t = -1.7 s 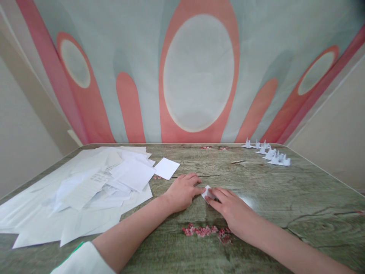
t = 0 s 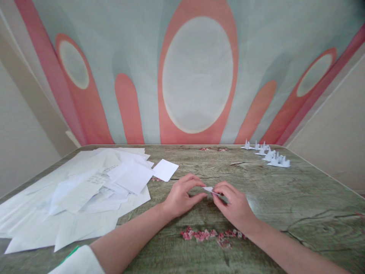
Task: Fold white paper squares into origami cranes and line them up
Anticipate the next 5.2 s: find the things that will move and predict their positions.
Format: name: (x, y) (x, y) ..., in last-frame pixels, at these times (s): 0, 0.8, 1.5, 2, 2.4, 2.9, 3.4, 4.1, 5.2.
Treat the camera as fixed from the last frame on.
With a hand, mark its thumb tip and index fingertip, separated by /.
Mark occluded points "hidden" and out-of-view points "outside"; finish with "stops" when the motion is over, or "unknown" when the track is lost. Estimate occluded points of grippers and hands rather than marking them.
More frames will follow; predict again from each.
left hand: (206, 194)/(207, 188) (205, 200)/(207, 196) (205, 199)/(209, 195) (206, 197)/(208, 192) (203, 196)/(208, 193) (201, 197)/(209, 193) (201, 196)/(208, 191) stops
right hand: (216, 194)/(214, 196) (219, 196)/(214, 197) (218, 200)/(212, 201) (214, 201)/(210, 201) (214, 204)/(208, 204) (214, 203)/(210, 204) (213, 196)/(209, 192) (216, 195)/(212, 195) (213, 193)/(208, 194)

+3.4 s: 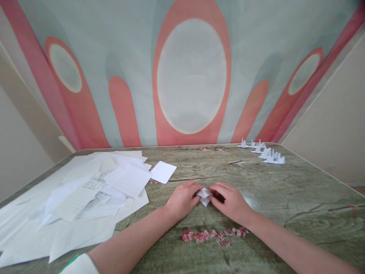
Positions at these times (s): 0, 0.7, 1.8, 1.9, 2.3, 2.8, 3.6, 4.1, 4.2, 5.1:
left hand: (200, 196)/(207, 191) (200, 198)/(202, 191) (205, 200)/(204, 191) (205, 200)/(204, 191) (205, 200)/(205, 190) (205, 199)/(206, 189) (207, 197)/(207, 189) (206, 195)/(208, 189) (206, 195)/(208, 190) (208, 192)/(209, 191)

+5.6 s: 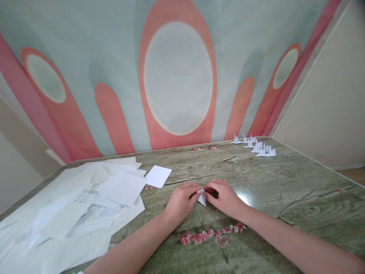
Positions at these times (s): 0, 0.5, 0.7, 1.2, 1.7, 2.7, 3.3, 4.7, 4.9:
left hand: (202, 193)/(207, 193) (201, 196)/(206, 195) (203, 197)/(207, 194) (206, 203)/(208, 195) (203, 200)/(208, 195) (204, 201)/(207, 194) (204, 202)/(207, 194) (206, 219)/(206, 195) (207, 218)/(206, 195)
right hand: (205, 194)/(206, 195) (206, 198)/(206, 193) (206, 197)/(206, 193) (205, 195)/(206, 193) (207, 193)/(207, 194) (210, 194)/(206, 197) (208, 197)/(205, 199) stops

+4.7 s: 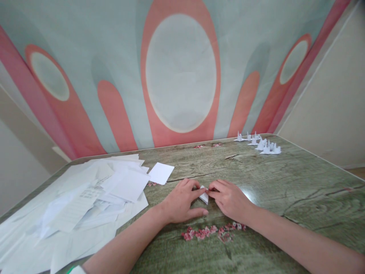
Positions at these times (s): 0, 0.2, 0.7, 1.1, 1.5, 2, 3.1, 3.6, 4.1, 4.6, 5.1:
left hand: (209, 216)/(209, 191) (209, 215)/(209, 192) (210, 215)/(208, 195) (209, 215)/(209, 193) (208, 214)/(209, 191) (208, 210)/(210, 192) (199, 192)/(203, 186) (198, 190)/(197, 194) (202, 193)/(201, 197) (201, 191)/(200, 193) (200, 189)/(199, 192)
right hand: (215, 196)/(207, 197) (213, 195)/(208, 198) (210, 204)/(212, 208) (216, 201)/(211, 208) (213, 193)/(207, 193) (211, 197)/(206, 195) (209, 190)/(205, 192) stops

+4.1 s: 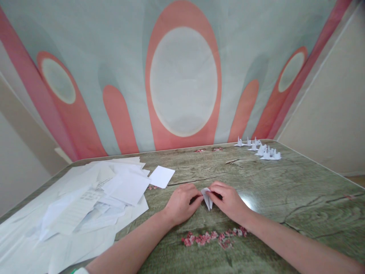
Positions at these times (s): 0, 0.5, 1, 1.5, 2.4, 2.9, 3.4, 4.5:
left hand: (203, 197)/(202, 201) (202, 195)/(201, 197) (201, 193)/(200, 196) (200, 196)/(202, 195) (200, 194)/(200, 196) (199, 195)/(201, 193) (195, 194)/(195, 197) (200, 195)/(200, 188)

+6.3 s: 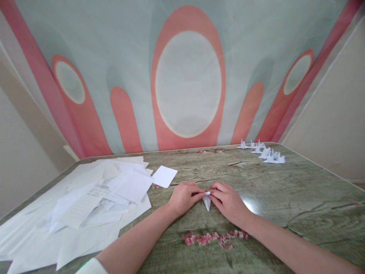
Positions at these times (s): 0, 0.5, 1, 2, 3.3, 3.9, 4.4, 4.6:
small folded white origami paper: (207, 199) (207, 200) (207, 202) (207, 201) (206, 200) (206, 197) (206, 202) (205, 208)
left hand: (205, 194)/(208, 195) (204, 196)/(206, 196) (204, 198)/(201, 199) (205, 199)/(201, 200) (196, 201)/(206, 198) (194, 206)/(205, 196) (197, 228)/(204, 207) (199, 237)/(206, 216)
right hand: (210, 196)/(206, 196) (210, 198)/(207, 196) (209, 198)/(207, 197) (210, 200)/(209, 204) (211, 205)/(206, 203) (216, 215)/(205, 203) (218, 218)/(205, 208) (217, 226)/(205, 214)

